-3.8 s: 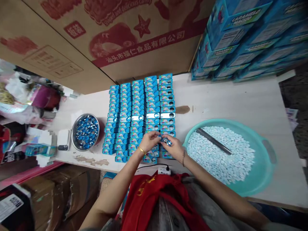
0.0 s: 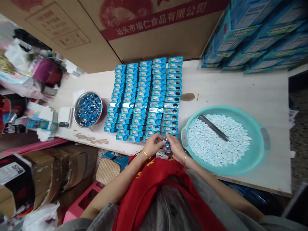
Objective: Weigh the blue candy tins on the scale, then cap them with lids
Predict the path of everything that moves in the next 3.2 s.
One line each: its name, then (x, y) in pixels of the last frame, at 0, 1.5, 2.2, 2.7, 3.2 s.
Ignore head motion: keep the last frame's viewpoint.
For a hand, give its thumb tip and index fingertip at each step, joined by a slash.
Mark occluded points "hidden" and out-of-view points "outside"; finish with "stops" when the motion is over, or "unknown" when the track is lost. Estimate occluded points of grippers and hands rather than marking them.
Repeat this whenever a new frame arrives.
handful of shiny blue lids: (167, 143) (167, 148) (170, 143) (171, 141) (170, 152)
left hand: (167, 142)/(163, 141) (167, 145)/(164, 143) (156, 135)/(157, 134) (158, 133)/(154, 135) (157, 144)/(156, 144)
right hand: (167, 132)/(164, 138) (165, 137)/(161, 142) (167, 134)/(166, 138) (164, 143)/(164, 132) (163, 153)/(164, 147)

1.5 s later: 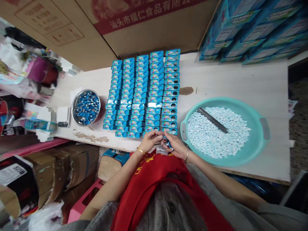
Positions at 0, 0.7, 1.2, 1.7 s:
handful of shiny blue lids: (166, 141) (168, 137) (170, 134) (169, 145)
left hand: (165, 138)/(163, 137) (155, 130)/(156, 129) (157, 128)/(153, 130) (156, 139)/(155, 139)
right hand: (163, 130)/(160, 136) (166, 127)/(164, 132) (163, 136)/(162, 127) (162, 146)/(163, 141)

